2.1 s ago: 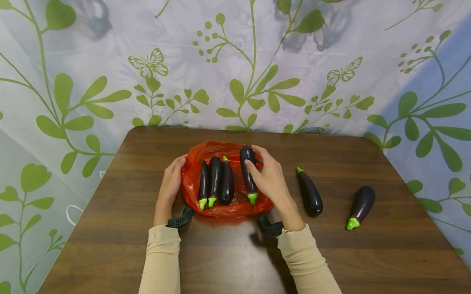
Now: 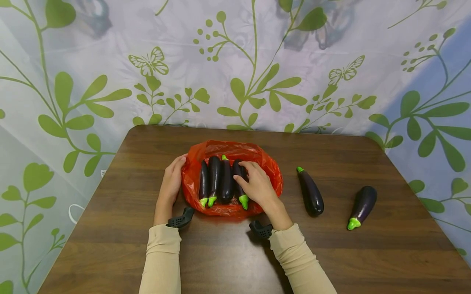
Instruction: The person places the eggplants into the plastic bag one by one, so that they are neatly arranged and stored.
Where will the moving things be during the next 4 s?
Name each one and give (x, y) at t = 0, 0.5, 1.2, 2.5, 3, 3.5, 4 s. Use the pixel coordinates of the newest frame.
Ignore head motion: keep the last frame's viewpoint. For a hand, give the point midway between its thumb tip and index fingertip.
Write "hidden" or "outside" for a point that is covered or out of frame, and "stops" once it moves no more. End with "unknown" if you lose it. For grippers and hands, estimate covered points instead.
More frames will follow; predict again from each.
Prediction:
right hand: (240, 171) (240, 168) (253, 157) (284, 150) (295, 151) (303, 155) (306, 161)

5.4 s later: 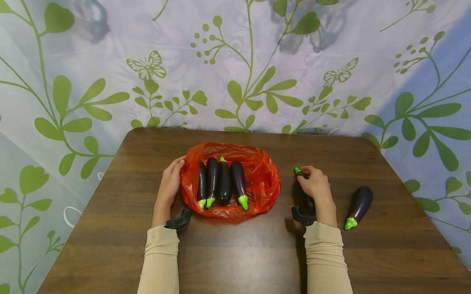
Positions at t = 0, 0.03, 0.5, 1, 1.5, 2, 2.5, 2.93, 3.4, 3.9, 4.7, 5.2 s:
purple eggplant with green stem: (307, 194) (307, 194) (306, 187) (305, 181) (303, 176) (301, 173) (295, 171) (290, 170) (280, 171) (269, 173) (250, 180) (242, 185)
right hand: (304, 172) (304, 171) (303, 166) (303, 159) (303, 153) (300, 150) (295, 147) (288, 147) (277, 148) (265, 151) (245, 159) (236, 163)

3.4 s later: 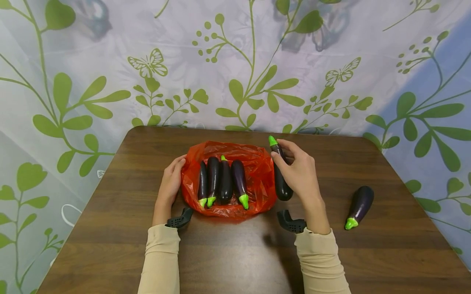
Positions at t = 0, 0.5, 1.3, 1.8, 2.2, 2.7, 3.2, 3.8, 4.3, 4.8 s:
purple eggplant with green stem: (281, 171) (271, 173) (251, 179) (243, 184) (245, 184) (250, 183) stops
right hand: (279, 148) (266, 150) (246, 158) (238, 163) (240, 163) (248, 163) (250, 165) (251, 167) stops

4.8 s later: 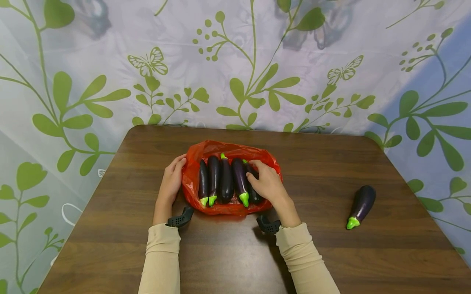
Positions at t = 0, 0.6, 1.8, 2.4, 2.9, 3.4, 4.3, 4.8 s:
right hand: (251, 168) (251, 166) (274, 156) (295, 152) (318, 152) (340, 154) (362, 166) (367, 174)

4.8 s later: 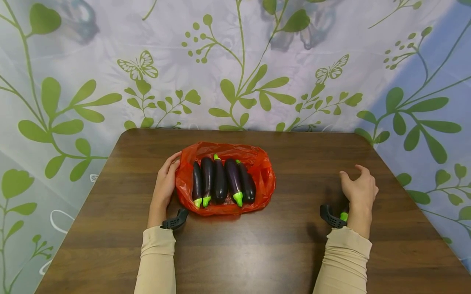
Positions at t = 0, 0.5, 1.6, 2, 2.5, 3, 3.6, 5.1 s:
purple eggplant with green stem: (347, 206) (347, 206) (337, 193) (334, 190) (333, 183) (327, 177) (315, 165) (283, 160)
right hand: (356, 169) (356, 174) (348, 177) (347, 173) (346, 164) unknown

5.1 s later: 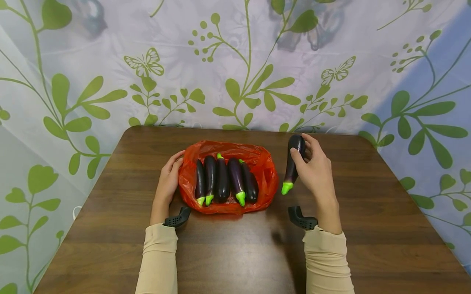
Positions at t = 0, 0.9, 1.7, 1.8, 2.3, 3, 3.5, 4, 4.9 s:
purple eggplant with green stem: (294, 163) (261, 170) (243, 178) (240, 179) (236, 187) (252, 182) (258, 182) (259, 180) (257, 174)
right hand: (302, 141) (264, 147) (243, 156) (241, 157) (235, 165) (255, 161) (258, 165) stops

